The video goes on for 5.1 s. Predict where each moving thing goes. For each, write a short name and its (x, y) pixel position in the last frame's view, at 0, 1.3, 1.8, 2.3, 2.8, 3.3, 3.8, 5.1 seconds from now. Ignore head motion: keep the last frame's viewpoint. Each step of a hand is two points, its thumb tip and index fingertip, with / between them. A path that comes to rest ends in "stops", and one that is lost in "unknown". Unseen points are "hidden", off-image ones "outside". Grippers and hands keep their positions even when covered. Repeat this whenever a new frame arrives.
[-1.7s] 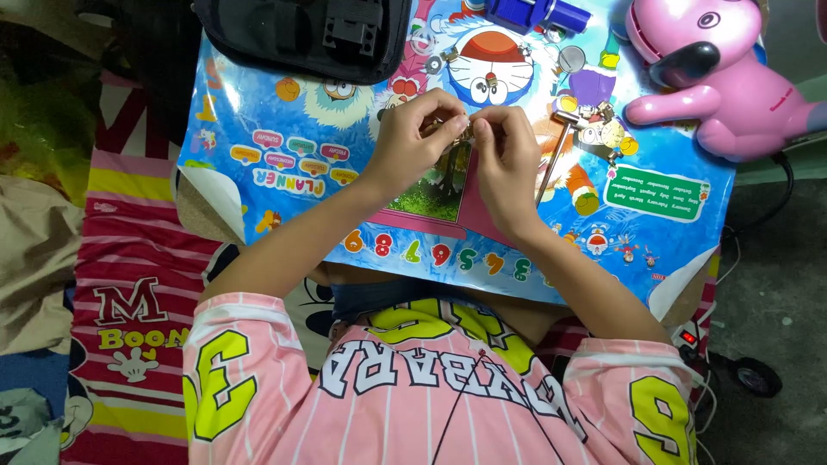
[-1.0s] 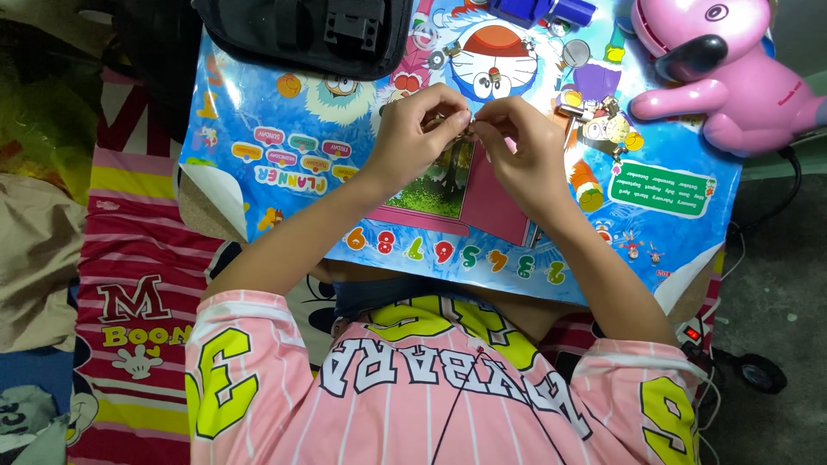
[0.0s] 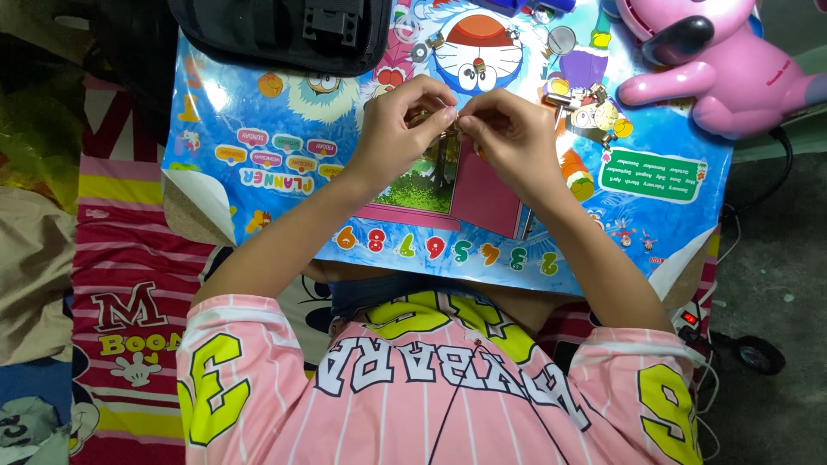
small metal watch link: (456, 123) hidden (461, 117) (464, 121) (462, 125) (463, 121) (468, 129) (472, 129)
left hand: (452, 115)/(454, 106) (459, 117)/(439, 84) (457, 136)/(445, 92) (464, 135)/(466, 116) (464, 136)/(461, 131) (455, 136)/(469, 127) (455, 141)/(471, 127) (461, 142)/(471, 132)
right hand: (460, 123)/(460, 118) (465, 123)/(453, 109) (471, 118)/(463, 112) (481, 115)/(465, 115) (476, 115)/(457, 114) (475, 122)/(462, 115) (475, 147)/(471, 126) (478, 145)/(483, 127)

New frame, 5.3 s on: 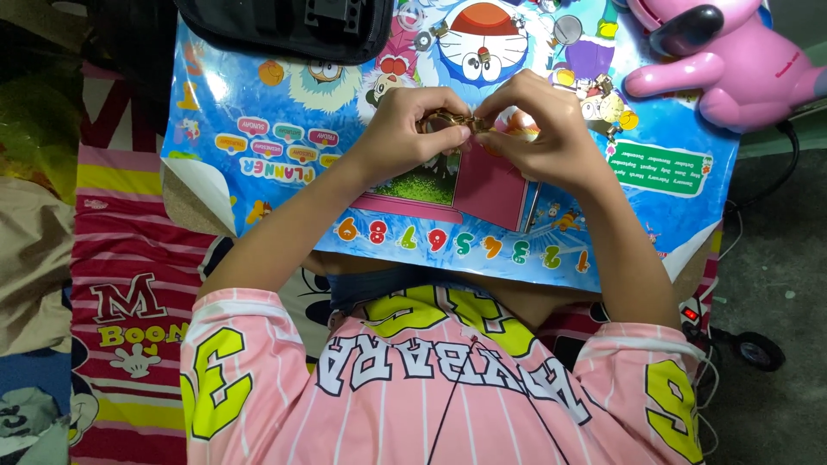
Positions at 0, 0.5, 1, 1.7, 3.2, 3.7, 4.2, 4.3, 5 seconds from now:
gold metal watch band: (445, 119) (449, 124) (451, 124) (453, 123) (438, 93) (435, 89) (432, 89) (432, 88) (435, 74)
small metal watch link: (476, 123) (480, 127) (479, 131) (477, 136) (477, 136) (477, 136) (500, 145) (505, 146) (537, 158)
left hand: (465, 134)/(473, 123) (469, 136)/(473, 126) (457, 135)/(458, 139) (469, 130)/(472, 124) (460, 94)/(466, 91) (457, 89)/(465, 86) (456, 87)/(464, 84) (457, 84)/(464, 85) (444, 83)/(461, 68)
right hand: (480, 141)/(482, 117) (483, 142)/(483, 120) (489, 129)/(494, 128) (539, 98)/(552, 97) (510, 99)/(509, 95) (505, 119)/(499, 115) (461, 151)/(474, 139) (462, 155)/(472, 145) (566, 175)/(562, 169)

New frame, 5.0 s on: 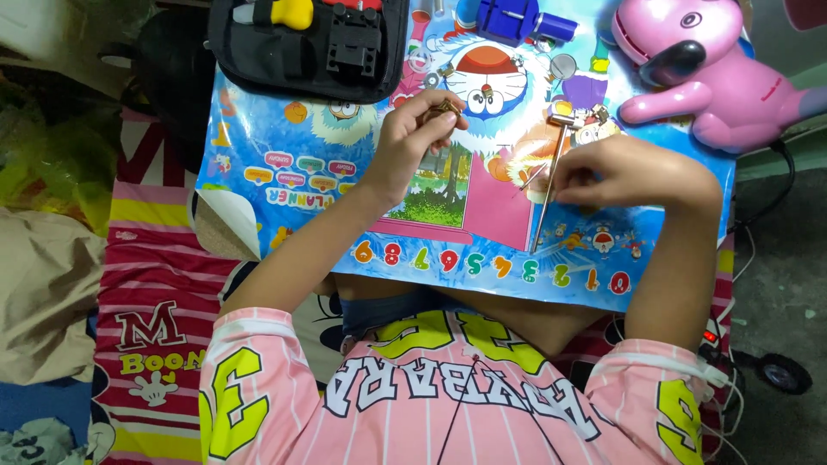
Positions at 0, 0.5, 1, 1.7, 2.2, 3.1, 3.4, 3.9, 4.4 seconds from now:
gold metal watch band: (442, 112) (453, 135) (444, 140) (393, 104) (403, 113) (460, 140) (463, 146) (458, 162) (459, 162)
small metal watch link: (539, 185) (571, 171) (579, 137) (570, 132) stops
small gold watch link: (446, 70) (446, 70) (446, 70) (441, 75) (438, 79) (502, 140) (528, 133) (529, 132) (499, 150)
left hand: (450, 120)/(465, 107) (474, 143)/(479, 130) (466, 143)/(471, 143) (395, 98)/(404, 102) (403, 105)/(411, 106) (479, 139)/(483, 133) (482, 151)/(487, 139) (479, 169)/(482, 161) (481, 171)/(484, 164)
right hand: (568, 200)/(564, 194) (580, 178)/(590, 170) (593, 137)/(596, 129) (459, 99)/(451, 76) (444, 79)/(442, 64) (510, 138)/(495, 137) (533, 132)/(514, 122) (537, 137)/(528, 124) (507, 159)/(503, 147)

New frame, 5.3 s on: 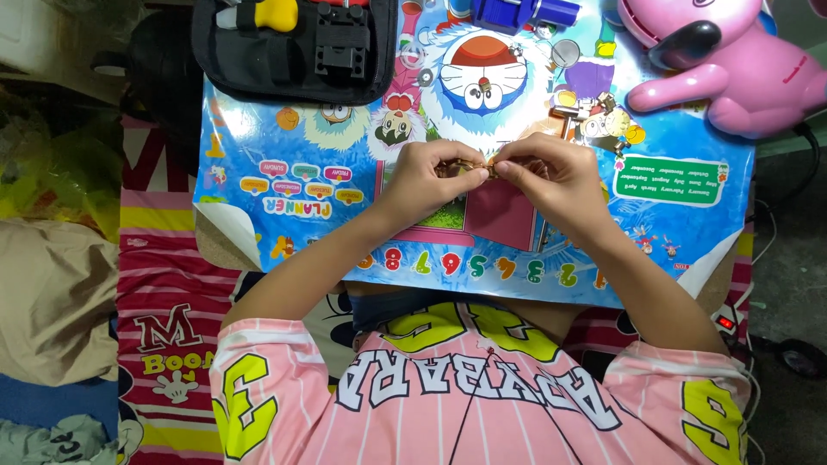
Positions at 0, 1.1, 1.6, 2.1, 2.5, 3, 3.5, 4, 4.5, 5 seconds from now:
small metal watch link: (580, 127) (580, 127) (580, 127) (580, 127) (580, 127) (580, 127) (588, 107) (514, 152) (500, 165) (495, 164)
small gold watch link: (491, 168) (486, 167) (484, 171) (565, 147) (631, 127) stops
right hand: (499, 167)/(496, 162) (490, 168)/(488, 165) (487, 168)/(485, 168) (654, 119)/(655, 106) (634, 119)/(637, 97) (590, 91)/(591, 77) (592, 97)/(597, 98) (532, 145)/(517, 149) (514, 161)/(501, 160) (502, 165)/(497, 157)

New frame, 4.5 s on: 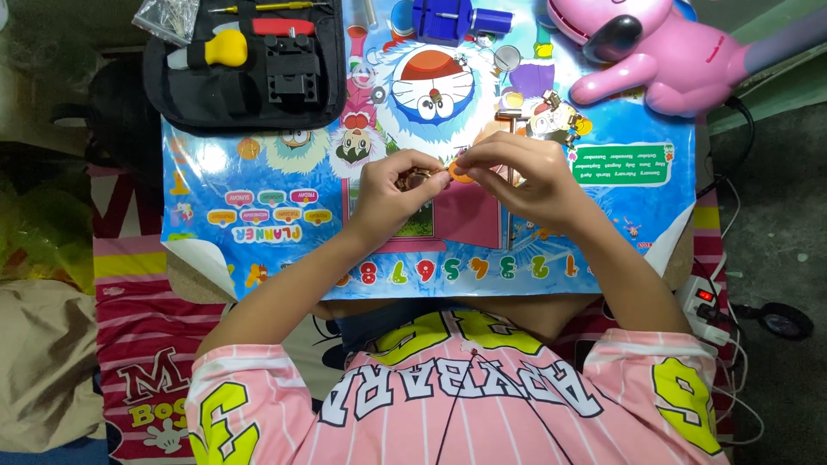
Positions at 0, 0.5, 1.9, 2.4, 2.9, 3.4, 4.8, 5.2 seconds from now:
gold metal watch band: (416, 177) (413, 175) (410, 178) (410, 178) (406, 144) (407, 150) (416, 158) (414, 157)
small metal watch link: (454, 168) (453, 168) (441, 172) (456, 158) (509, 131) (559, 106) hidden hidden
small metal watch link: (552, 99) (552, 99) (552, 99) (552, 99) (552, 99) (552, 99) (460, 120) (466, 97)
left hand: (445, 179)/(445, 175) (444, 174)/(444, 171) (437, 177)/(438, 176) (443, 176)/(443, 172) (400, 147)/(414, 133) (412, 152)/(419, 143) (435, 160)/(439, 154) (432, 158)/(439, 153)
right hand: (470, 164)/(457, 164) (462, 168)/(455, 161) (445, 176)/(443, 173) (463, 157)/(460, 157) (610, 128)/(614, 125) (564, 97)/(571, 93) (478, 120)/(479, 128) (471, 95)/(475, 85)

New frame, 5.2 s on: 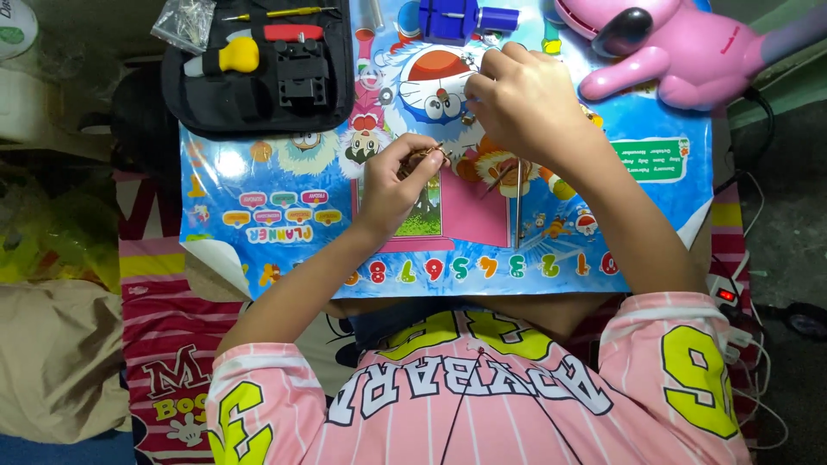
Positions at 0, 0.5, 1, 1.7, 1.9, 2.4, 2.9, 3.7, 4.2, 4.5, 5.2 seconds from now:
gold metal watch band: (419, 159) (419, 163) (423, 166) (424, 169) (422, 171) (421, 169) (422, 171) (421, 170) (422, 169) (425, 172) (425, 176)
small metal watch link: (470, 98) (463, 125) (454, 155) (452, 158) (451, 158) (454, 158) (570, 136) hidden hidden hidden hidden
left hand: (436, 159)/(443, 155) (442, 163)/(447, 159) (445, 159)/(448, 158) (448, 167)/(450, 165) (446, 168)/(450, 164) (446, 168)/(451, 165) (446, 171)/(451, 165) (446, 171)/(452, 164) (446, 171)/(452, 163) (448, 174)/(452, 168) (449, 176)/(453, 171)
right hand: (475, 97)/(479, 87) (476, 120)/(484, 117) (463, 149)/(461, 155) (461, 153)/(459, 160) (460, 155)/(458, 161) (463, 154)/(462, 158) (585, 139)/(593, 126) (559, 91)/(562, 77) (563, 79)/(569, 81) (550, 141)/(558, 119) (551, 139)/(562, 139)

